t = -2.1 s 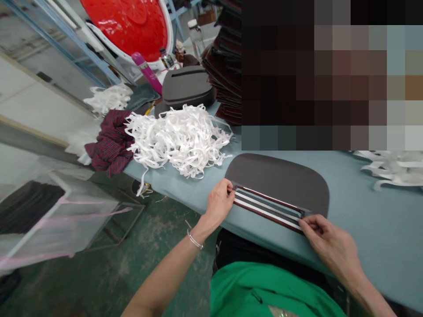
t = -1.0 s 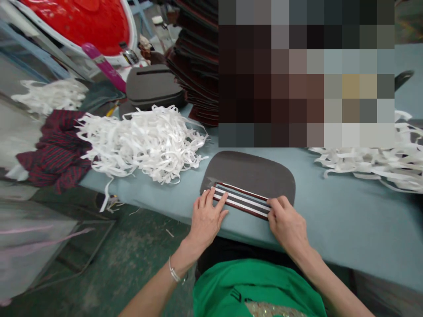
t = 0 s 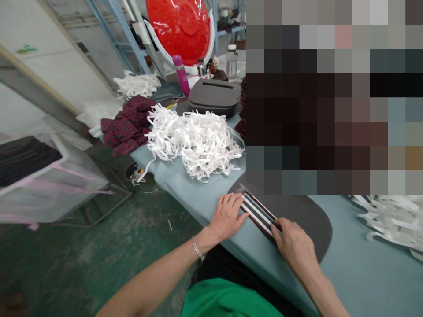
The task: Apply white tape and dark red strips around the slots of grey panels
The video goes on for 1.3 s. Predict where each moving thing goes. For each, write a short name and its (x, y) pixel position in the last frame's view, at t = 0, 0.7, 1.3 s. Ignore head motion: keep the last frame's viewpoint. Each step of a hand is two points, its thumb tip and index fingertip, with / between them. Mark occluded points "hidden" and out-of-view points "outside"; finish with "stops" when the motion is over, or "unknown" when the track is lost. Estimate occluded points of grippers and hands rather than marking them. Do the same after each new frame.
white tape strip: (258, 211) (268, 227) (271, 229)
right hand: (274, 225)/(275, 226) (266, 229)/(260, 220) (302, 263)/(298, 261)

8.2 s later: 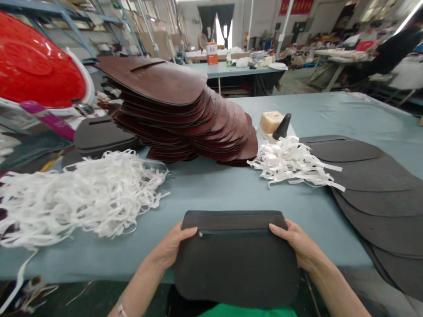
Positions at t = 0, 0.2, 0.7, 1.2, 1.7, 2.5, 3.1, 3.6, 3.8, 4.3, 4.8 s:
grey slotted panel: (236, 259) (236, 259) (232, 248) (235, 245) stops
white tape strip: hidden hidden hidden hidden (257, 171) (236, 220) (232, 211) (233, 209) (231, 209) (231, 210) (226, 206)
left hand: (198, 229)/(201, 227) (189, 241)/(192, 241) (202, 227)/(202, 221) (235, 186)/(236, 180) (241, 176)/(241, 179) (215, 220)/(213, 224) (197, 209)/(197, 214) (198, 208)/(197, 213) (199, 207)/(197, 213) (200, 208)/(199, 207) (205, 217)/(209, 205)
right hand: (271, 226)/(265, 223) (276, 232)/(272, 232) (268, 230)/(265, 218) (291, 193)/(291, 184) (277, 177)/(270, 169) (259, 219)/(262, 229) (260, 212)/(264, 218) (264, 211)/(265, 217) (265, 211)/(265, 217) (267, 211)/(268, 210) (255, 219)/(247, 210)

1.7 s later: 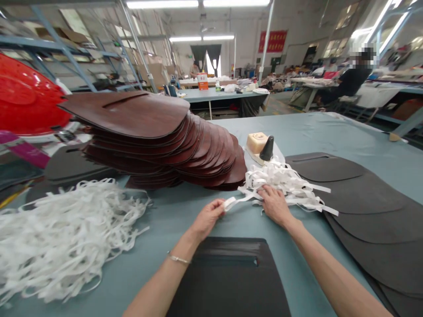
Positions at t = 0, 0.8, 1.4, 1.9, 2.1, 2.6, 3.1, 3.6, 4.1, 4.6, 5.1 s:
grey slotted panel: (229, 284) (229, 284) (229, 284) (229, 284) (229, 284) (229, 284) (229, 284) (229, 284) (223, 290) (219, 301) (223, 300)
white tape strip: (243, 199) (224, 262) (220, 247) (222, 245) (219, 246) (219, 247) (213, 243) (213, 243) (229, 246) (224, 246) (223, 248)
left hand: (226, 206)/(227, 208) (196, 267)/(194, 272) (178, 250)/(178, 256) (180, 247)/(178, 253) (181, 247)/(178, 254) (182, 247)/(180, 247) (186, 261)/(191, 244) (186, 263)/(190, 244) (183, 258)/(187, 238) (184, 253)/(190, 236) (183, 257)/(194, 241)
right hand: (266, 201)/(258, 193) (248, 260)/(252, 272) (251, 247)/(256, 254) (254, 246)/(257, 253) (256, 246)/(257, 252) (258, 244)/(259, 244) (245, 258)/(235, 245) (233, 242)/(241, 239) (193, 247)/(186, 242) (228, 253)/(220, 245) (255, 260)/(249, 253)

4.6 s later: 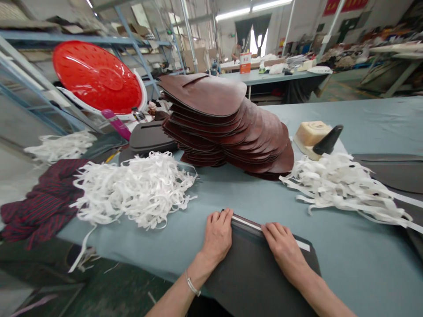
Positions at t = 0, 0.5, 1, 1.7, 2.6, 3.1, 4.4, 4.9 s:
grey slotted panel: (259, 273) (263, 275) (236, 249) (253, 255) stops
white tape strip: (266, 230) (264, 231) (240, 215) (250, 215) stops
white tape strip: hidden hidden hidden (207, 215) (232, 227) (260, 238) (252, 231) (251, 230)
left hand: (229, 224)/(234, 211) (229, 226)/(238, 216) (206, 216)/(212, 209) (183, 207)/(185, 195) (244, 230)/(247, 238) (232, 234)/(236, 236) (216, 225)/(217, 230) (219, 229)/(223, 226)
right hand: (271, 237)/(262, 227) (301, 252)/(293, 243) (262, 219)/(262, 221) (221, 223)/(221, 228) (246, 237)/(242, 244) (290, 242)/(286, 241) (284, 236)/(286, 242) (288, 236)/(291, 245)

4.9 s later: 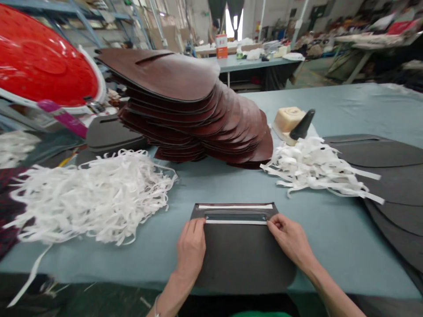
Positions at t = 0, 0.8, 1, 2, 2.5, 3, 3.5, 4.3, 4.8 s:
grey slotted panel: (238, 248) (238, 248) (238, 248) (224, 242) (222, 239) (220, 241) (223, 245) (222, 243) (221, 247)
white tape strip: (236, 222) (237, 221) (235, 222) (214, 223) (213, 222) (215, 224) (219, 227) (224, 224) (221, 226)
left hand: (202, 227)/(207, 223) (215, 236)/(218, 219) (220, 237)/(220, 220) (191, 208)/(185, 192) (196, 218)/(193, 213) (197, 218)/(203, 209) stops
right hand: (271, 222)/(274, 230) (271, 221)/(272, 227) (265, 223)/(258, 219) (233, 224)/(232, 216) (217, 215)/(218, 216) (213, 218)/(209, 216) (255, 235)/(247, 234) (209, 217)/(205, 213) (248, 237)/(240, 229)

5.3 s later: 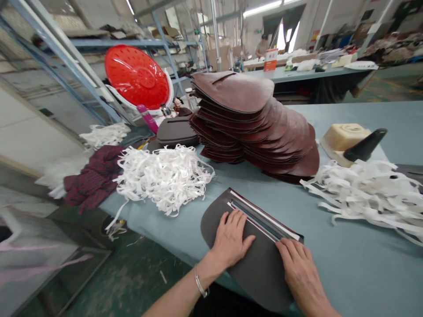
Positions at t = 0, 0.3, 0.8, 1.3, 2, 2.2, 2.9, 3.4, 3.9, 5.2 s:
grey slotted panel: (254, 245) (255, 244) (241, 237) (256, 218) (243, 216) stops
white tape strip: hidden hidden hidden hidden (227, 170) (259, 180) (251, 217) (243, 238) (242, 238) (245, 237)
left hand: (255, 238)/(250, 217) (241, 223)/(238, 207) (253, 255)/(246, 224) (237, 222)/(246, 220) (196, 181)/(199, 175) (211, 197)/(211, 184) (245, 213)/(245, 218) (214, 231)/(215, 236) (207, 230)/(208, 233) (216, 241)/(219, 229)

